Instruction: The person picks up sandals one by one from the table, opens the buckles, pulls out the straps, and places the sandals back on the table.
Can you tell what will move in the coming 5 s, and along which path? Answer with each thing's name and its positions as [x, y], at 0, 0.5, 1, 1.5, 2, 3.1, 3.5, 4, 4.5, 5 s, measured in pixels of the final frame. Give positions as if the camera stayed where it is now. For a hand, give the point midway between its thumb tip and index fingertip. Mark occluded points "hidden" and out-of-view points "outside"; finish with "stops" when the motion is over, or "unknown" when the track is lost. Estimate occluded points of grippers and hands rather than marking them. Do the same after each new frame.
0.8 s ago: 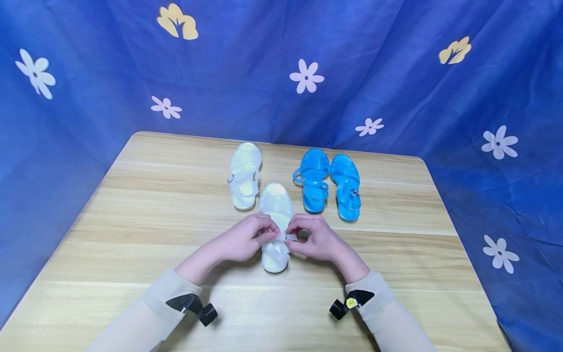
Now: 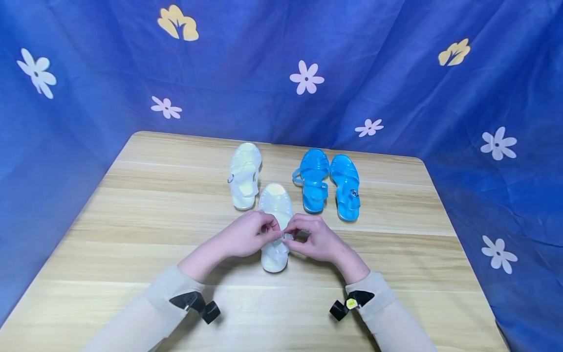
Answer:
white jelly sandal: [276, 227] [276, 227] [275, 226] [275, 228] [275, 228] [276, 228] [276, 228] [276, 216] [277, 197] [277, 190]
left hand: [264, 237] [262, 238] [257, 235] [266, 239] [262, 238] [247, 221] [250, 243] [253, 234] [252, 212] [251, 204]
right hand: [268, 240] [268, 240] [268, 239] [267, 240] [268, 241] [274, 242] [272, 248] [270, 235] [271, 213] [271, 202]

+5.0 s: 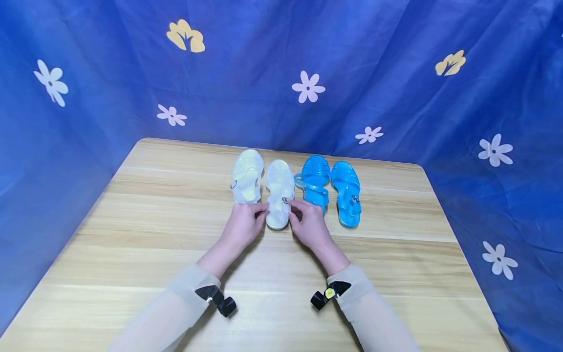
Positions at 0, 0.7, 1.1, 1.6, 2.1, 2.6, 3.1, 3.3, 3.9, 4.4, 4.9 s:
white jelly sandal: [247, 182] [247, 182] [247, 182] [247, 182] [247, 182] [246, 187] [245, 199] [243, 202] [243, 212] [243, 218] [243, 218]
left hand: [253, 209] [252, 207] [228, 207] [221, 197] [225, 197] [219, 199] [216, 213] [214, 218] [213, 229] [212, 238] [207, 229]
right hand: [273, 207] [274, 206] [266, 208] [248, 199] [239, 196] [239, 203] [236, 218] [236, 222] [236, 234] [236, 243] [236, 238]

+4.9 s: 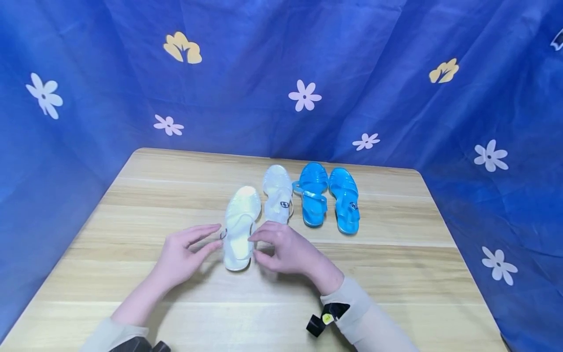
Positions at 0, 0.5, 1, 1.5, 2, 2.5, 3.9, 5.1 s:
left hand: [205, 239] [215, 239] [210, 244] [207, 240] [209, 241] [208, 239] [212, 240] [219, 238]
right hand: [235, 248] [212, 233] [213, 241] [215, 241] [216, 239] [216, 240] [216, 240] [221, 233]

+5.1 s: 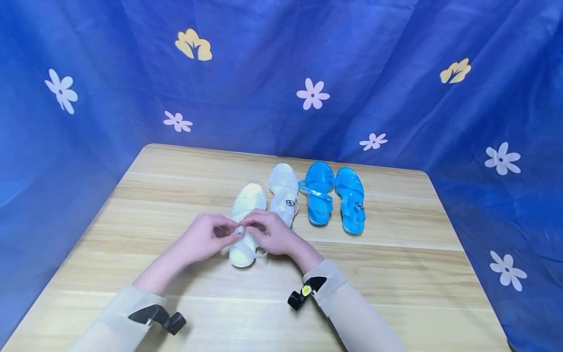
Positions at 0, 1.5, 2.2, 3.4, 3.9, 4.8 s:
right hand: [226, 229] [229, 229] [230, 227] [227, 229] [227, 234] [240, 223]

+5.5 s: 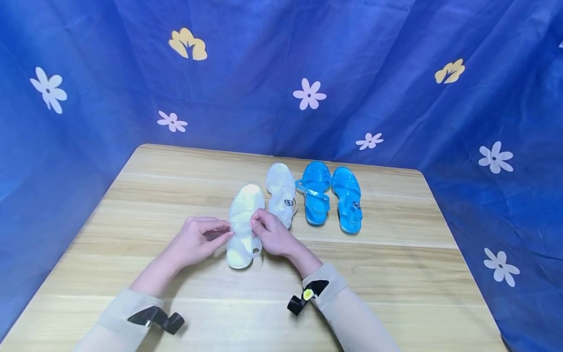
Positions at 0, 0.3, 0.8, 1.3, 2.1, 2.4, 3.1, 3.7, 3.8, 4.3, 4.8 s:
white jelly sandal: [244, 226] [244, 225] [245, 226] [244, 225] [243, 225] [243, 221] [243, 203] [247, 193] stops
left hand: [217, 233] [216, 232] [213, 232] [210, 233] [212, 244] [212, 239] [212, 217] [218, 204] stops
right hand: [236, 225] [239, 221] [239, 215] [240, 225] [235, 245] [234, 238] [238, 215] [241, 204] [241, 204] [240, 213] [261, 213]

